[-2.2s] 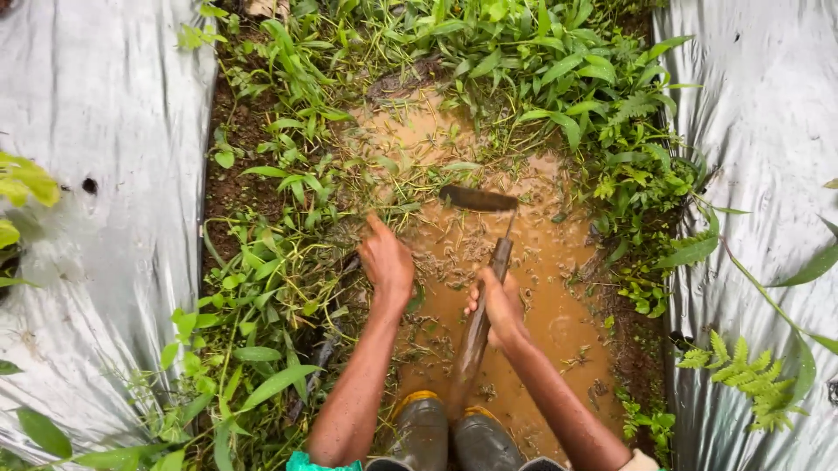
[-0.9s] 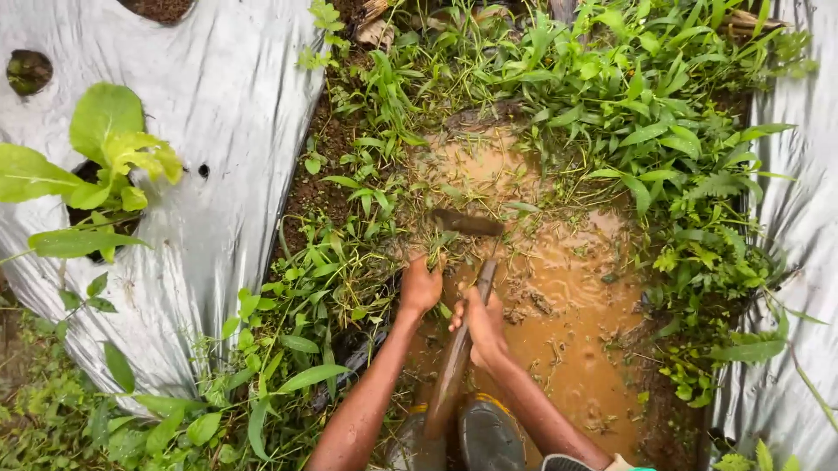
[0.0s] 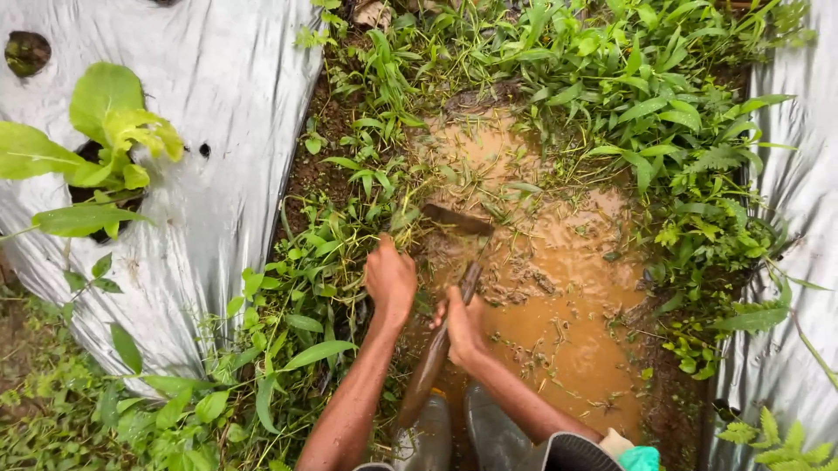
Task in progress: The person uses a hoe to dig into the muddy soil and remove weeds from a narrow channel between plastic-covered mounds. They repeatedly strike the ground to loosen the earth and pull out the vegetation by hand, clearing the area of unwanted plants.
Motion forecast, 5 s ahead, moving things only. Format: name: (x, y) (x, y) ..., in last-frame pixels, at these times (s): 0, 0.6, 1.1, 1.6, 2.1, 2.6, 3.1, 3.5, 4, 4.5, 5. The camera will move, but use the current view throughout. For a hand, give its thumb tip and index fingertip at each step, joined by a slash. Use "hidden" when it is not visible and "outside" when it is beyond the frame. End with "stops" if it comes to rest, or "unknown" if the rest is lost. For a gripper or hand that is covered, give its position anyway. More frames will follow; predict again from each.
short hoe with wooden handle: (467, 284) (499, 274) (513, 249) (502, 264) (478, 276) (453, 296) (460, 308) (486, 283) (489, 277) (469, 276) (479, 277)
clump of green weeds: (386, 235) (383, 244) (400, 238) (393, 237) (388, 240) (377, 248) (375, 249) (372, 249) (359, 254) (348, 265) (371, 263)
left hand: (399, 263)/(389, 242) (469, 252)/(460, 205) (445, 245)/(453, 235) (436, 245)/(431, 226) (426, 242)/(426, 231) (412, 258)/(414, 243) (438, 270)/(406, 234) (402, 260)/(404, 254) (379, 268)/(388, 255) (368, 277)/(373, 265) (449, 254)/(415, 210)
right hand: (448, 291)/(444, 296) (483, 279)/(481, 288) (490, 244)/(488, 251) (484, 262)/(480, 266) (457, 275)/(454, 282) (440, 299)/(435, 308) (443, 309)/(438, 315) (463, 284)/(460, 294) (470, 271)/(468, 280) (450, 269)/(446, 274) (464, 282)/(460, 290)

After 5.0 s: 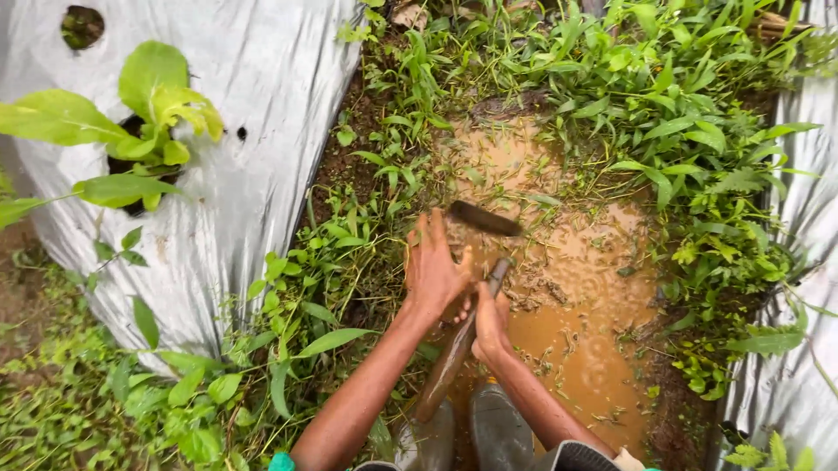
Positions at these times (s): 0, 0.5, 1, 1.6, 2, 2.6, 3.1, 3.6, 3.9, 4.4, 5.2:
short hoe with wooden handle: (491, 281) (502, 260) (482, 270) (471, 275) (462, 282) (483, 273) (492, 268) (484, 281) (485, 273) (495, 272) (498, 276)
clump of green weeds: (388, 259) (398, 247) (394, 250) (388, 247) (387, 250) (386, 252) (385, 254) (386, 256) (386, 254) (385, 263) (398, 284)
left hand: (465, 256)/(434, 211) (419, 257)/(415, 235) (424, 257)/(408, 239) (415, 232)/(407, 232) (415, 239)/(412, 241) (416, 240)/(408, 240) (419, 249)/(413, 242) (420, 252)/(415, 247) (419, 252)/(413, 247) (416, 254)/(410, 248) (427, 301)/(414, 311)
right hand: (477, 286)/(472, 294) (482, 261)/(481, 269) (463, 276)/(465, 280) (453, 280)/(453, 283) (447, 286)/(443, 291) (464, 277)/(461, 280) (470, 267)/(467, 272) (460, 280)/(457, 286) (465, 273)/(461, 282) (472, 266)/(468, 272) (479, 274)/(477, 281)

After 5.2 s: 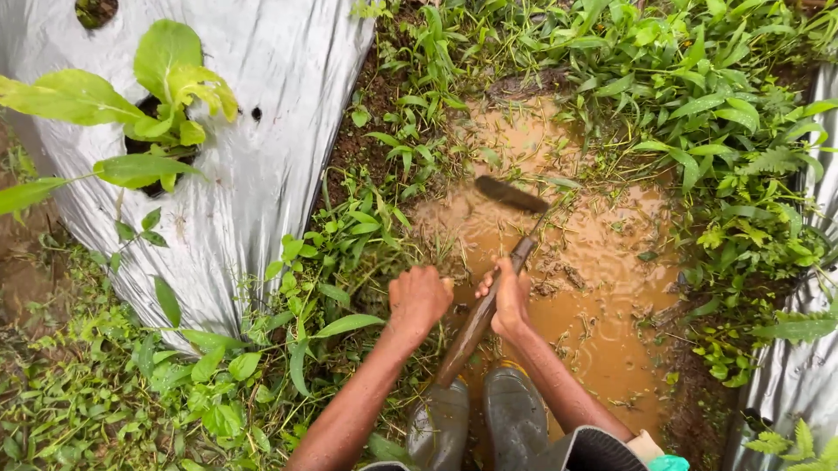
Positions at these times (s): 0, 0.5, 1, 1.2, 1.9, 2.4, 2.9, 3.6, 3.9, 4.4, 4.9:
short hoe with wooden handle: (515, 260) (524, 260) (499, 291) (505, 284) (508, 267) (475, 234) (453, 254) (473, 246) (491, 241) (491, 234) (467, 228)
clump of green weeds: (414, 267) (409, 273) (418, 262) (404, 261) (391, 255) (392, 234) (392, 235) (406, 251) (412, 264) (394, 255) (384, 250)
left hand: (442, 285)/(429, 295) (439, 279)/(428, 277) (448, 257)/(445, 241) (432, 253)/(430, 250) (431, 234)/(420, 199) (410, 230)/(401, 200) (410, 237)/(411, 221) (427, 251)/(426, 239) (433, 279)/(429, 267) (421, 259)/(400, 228) (398, 245)/(397, 232)
right hand: (496, 258)/(493, 265) (508, 261)/(509, 269) (482, 291)/(480, 299) (487, 284)/(486, 294) (491, 269)/(490, 277) (461, 237)/(458, 243) (440, 258)/(435, 264) (460, 250)/(458, 259) (475, 245)/(471, 253) (473, 243)/(470, 251) (453, 240)/(457, 255)

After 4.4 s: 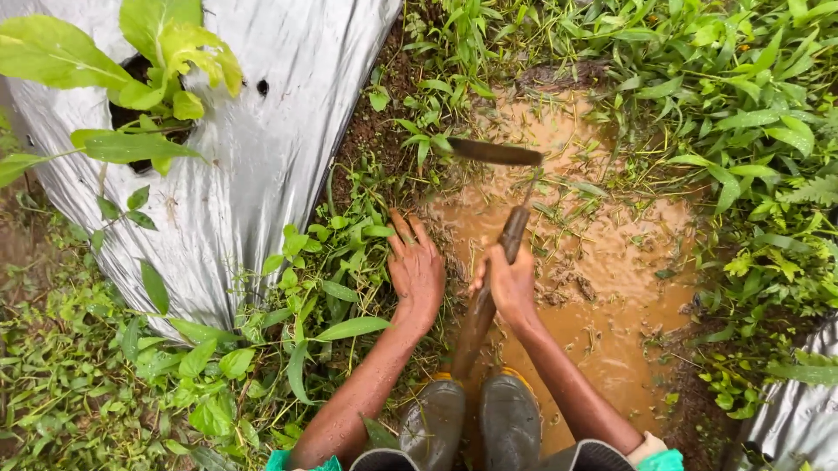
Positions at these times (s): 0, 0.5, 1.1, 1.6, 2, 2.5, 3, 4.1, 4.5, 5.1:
short hoe with wooden handle: (508, 238) (482, 229) (485, 260) (491, 263) (482, 279) (496, 282) (491, 281) (443, 347) (519, 304) (484, 304)
clump of green weeds: (399, 246) (389, 239) (398, 255) (396, 257) (395, 260) (398, 269) (379, 291) (365, 335) (397, 299) (396, 290)
left hand: (428, 252)/(409, 218) (405, 236)/(404, 221) (416, 249)/(420, 231) (418, 247)/(418, 238) (423, 246)/(413, 234) (437, 268)/(416, 261) (399, 287)/(394, 291) (382, 305)/(383, 284) (447, 286)/(418, 241) (423, 284)/(428, 271)
right hand: (488, 246)/(483, 254) (466, 240)/(469, 257) (476, 270)/(476, 288) (480, 267)/(476, 273) (468, 286)/(470, 293) (480, 287)/(483, 294) (473, 288)/(475, 294) (436, 345)/(437, 353) (497, 307)/(496, 318) (469, 307)/(469, 315)

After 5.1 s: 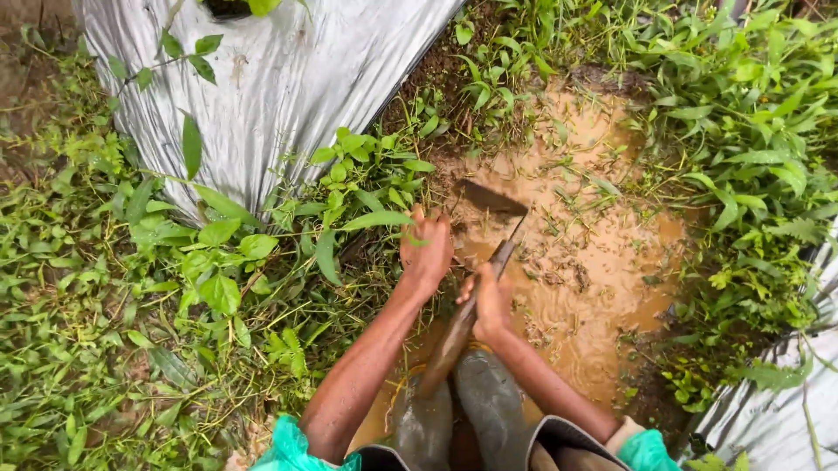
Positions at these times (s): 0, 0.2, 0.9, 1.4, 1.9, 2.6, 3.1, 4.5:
short hoe with wooden handle: (494, 267) (522, 264) (463, 290) (487, 276) (490, 278) (503, 255) (479, 252) (479, 235)
clump of green weeds: (411, 235) (409, 235) (370, 255) (412, 247) (415, 245) (376, 257) (382, 240) (390, 233)
left hand: (438, 236)/(445, 226) (431, 237)/(442, 226) (387, 259)/(386, 242) (459, 256)/(456, 226) (440, 244)/(442, 236) (386, 266)/(392, 244) (413, 260)/(417, 229) (411, 232)/(410, 216)
right hand: (478, 266)/(477, 275) (499, 259)/(491, 267) (447, 286)/(444, 296) (471, 278)/(466, 288) (471, 281)/(471, 290) (486, 253)/(485, 260) (467, 251)/(464, 264) (470, 247)/(468, 252)

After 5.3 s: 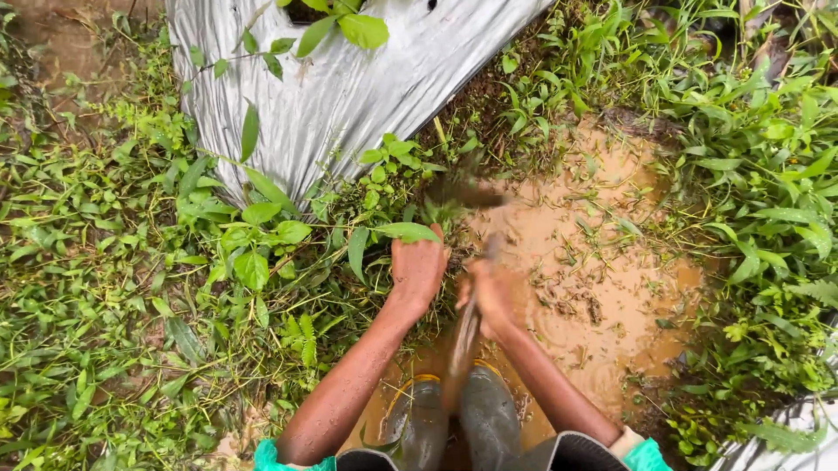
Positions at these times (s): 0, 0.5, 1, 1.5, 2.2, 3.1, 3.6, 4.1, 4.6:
short hoe with wooden handle: (482, 270) (475, 283) (516, 274) (503, 266) (500, 232) (473, 245) (475, 255) (484, 250) (471, 259)
clump of green weeds: (412, 245) (410, 272) (395, 301) (405, 296) (398, 262) (397, 269) stops
left hand: (447, 254)/(434, 240) (432, 293)/(423, 284) (418, 335)/(414, 313) (411, 229)/(392, 184) (399, 216)/(403, 201) (402, 242)/(405, 227) (403, 249)/(406, 236) (398, 261)/(405, 247) (399, 278)/(408, 264)
right hand: (479, 263)/(476, 272) (466, 277)/(464, 284) (505, 265)/(507, 277) (494, 269)/(494, 281) (478, 234)/(477, 244) (459, 258)/(463, 261) (458, 271)/(461, 270) (467, 268)/(468, 264) (464, 278)/(468, 278)

